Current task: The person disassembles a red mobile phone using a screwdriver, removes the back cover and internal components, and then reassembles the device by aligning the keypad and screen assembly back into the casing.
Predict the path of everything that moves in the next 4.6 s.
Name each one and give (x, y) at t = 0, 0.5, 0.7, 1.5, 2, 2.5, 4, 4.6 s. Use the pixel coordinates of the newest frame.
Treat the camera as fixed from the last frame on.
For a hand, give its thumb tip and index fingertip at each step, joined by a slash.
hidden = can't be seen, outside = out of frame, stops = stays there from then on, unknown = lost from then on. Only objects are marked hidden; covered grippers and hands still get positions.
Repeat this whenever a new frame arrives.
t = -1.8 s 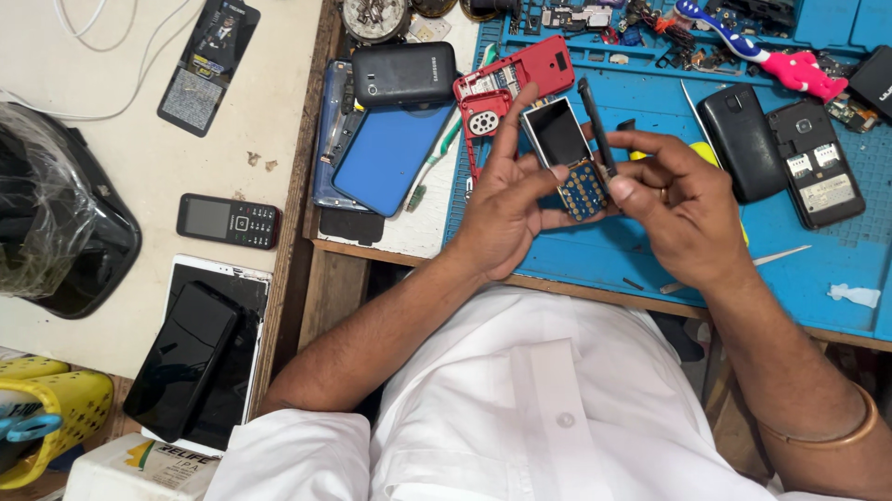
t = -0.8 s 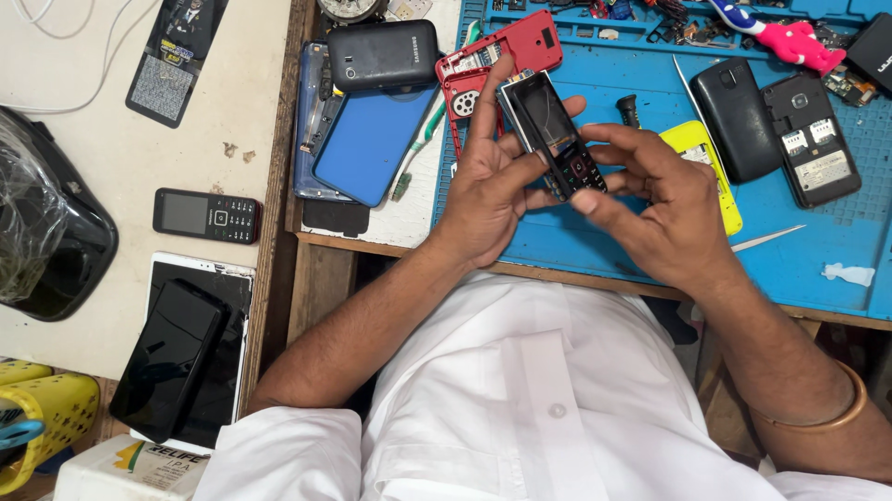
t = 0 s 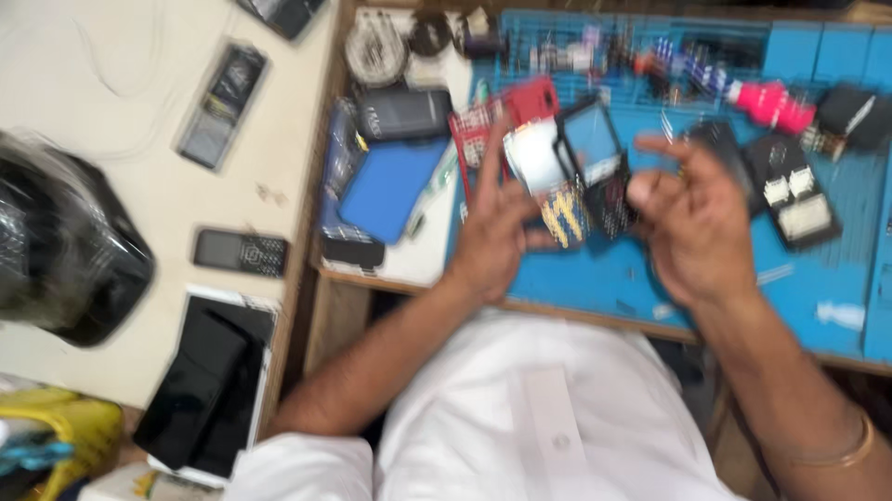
phone circuit board with screen: (548, 181) (546, 212) (544, 213) (543, 181) (541, 181) (541, 171) (586, 203) (582, 199)
black phone front casing with keypad: (595, 167) (559, 176) (558, 180) (578, 172) (603, 145) (589, 189) hidden hidden
white keypad membrane: hidden hidden hidden hidden (562, 212) (560, 200) (583, 245) (585, 240)
left hand: (543, 198)/(498, 117) (551, 195)/(564, 175) (555, 197)/(566, 185) (568, 208)/(573, 179) (558, 200)/(564, 164) (547, 190)/(520, 112) (567, 235)/(557, 132) (568, 228)/(548, 127)
right hand: (639, 193)/(642, 150) (607, 196)/(600, 148) (606, 206)/(607, 150) (592, 231)/(598, 149) (615, 207)/(618, 138) (584, 225)/(603, 179) (611, 200)/(622, 175) (622, 195)/(627, 179)

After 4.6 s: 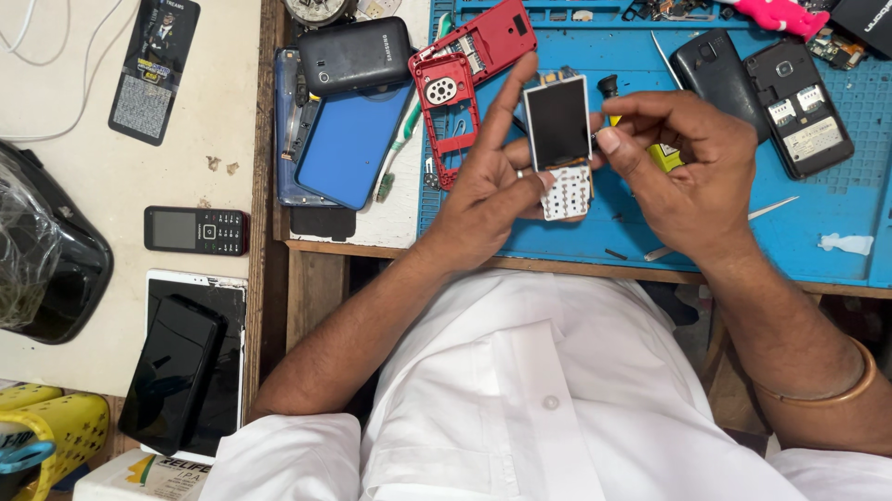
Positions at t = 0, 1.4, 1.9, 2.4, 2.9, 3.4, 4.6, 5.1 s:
phone circuit board with screen: (560, 145) (567, 112) (567, 112) (564, 114) (558, 115) (560, 115) (572, 115) (573, 115)
white keypad membrane: (566, 192) (573, 163) (572, 163) (570, 166) (567, 163) (568, 163) (577, 166) (577, 166)
left hand: (546, 180)/(517, 61) (552, 167)/(510, 52) (543, 158)/(509, 56) (538, 164)/(500, 57) (535, 162)/(495, 59) (540, 162)/(495, 59) (560, 166)/(513, 61) (558, 168)/(509, 56)
right hand: (606, 137)/(611, 117) (593, 145)/(600, 135) (593, 146)/(599, 137) (592, 151)/(596, 141) (594, 142)/(590, 138) (590, 151)/(590, 141) (599, 148)/(601, 147) (598, 144)/(603, 148)

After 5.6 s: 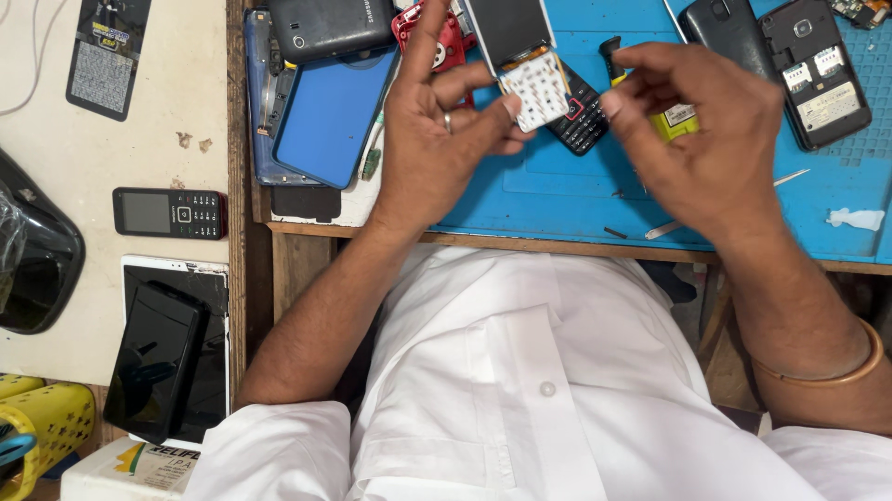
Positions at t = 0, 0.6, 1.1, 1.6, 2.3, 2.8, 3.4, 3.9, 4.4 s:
phone circuit board with screen: (520, 46) (490, 35) (529, 69) (527, 86) (557, 82) (531, 89) (533, 83) (526, 84) (548, 90)
black phone front casing with keypad: (573, 111) (564, 99) (587, 58) (564, 74) (557, 82) (530, 89) (526, 102) (525, 114) (549, 122)
white keypad membrane: (537, 92) (510, 79) (547, 111) hidden hidden hidden hidden hidden hidden
left hand: (512, 101)/outside (489, 88)/outside (529, 123)/(453, 12) (556, 139)/(482, 29) (538, 132)/(479, 43) (501, 99)/(466, 42) (469, 95)/(472, 24) (469, 87)/(466, 23) (474, 82)/(500, 40)
right hand: (609, 103)/(623, 63) (564, 151)/(596, 81) (596, 126)/(635, 83) (565, 138)/(605, 82) (553, 142)/(587, 82) (584, 127)/(595, 80) (572, 129)/(590, 119) (562, 150)/(585, 118) (589, 122)/(604, 57)

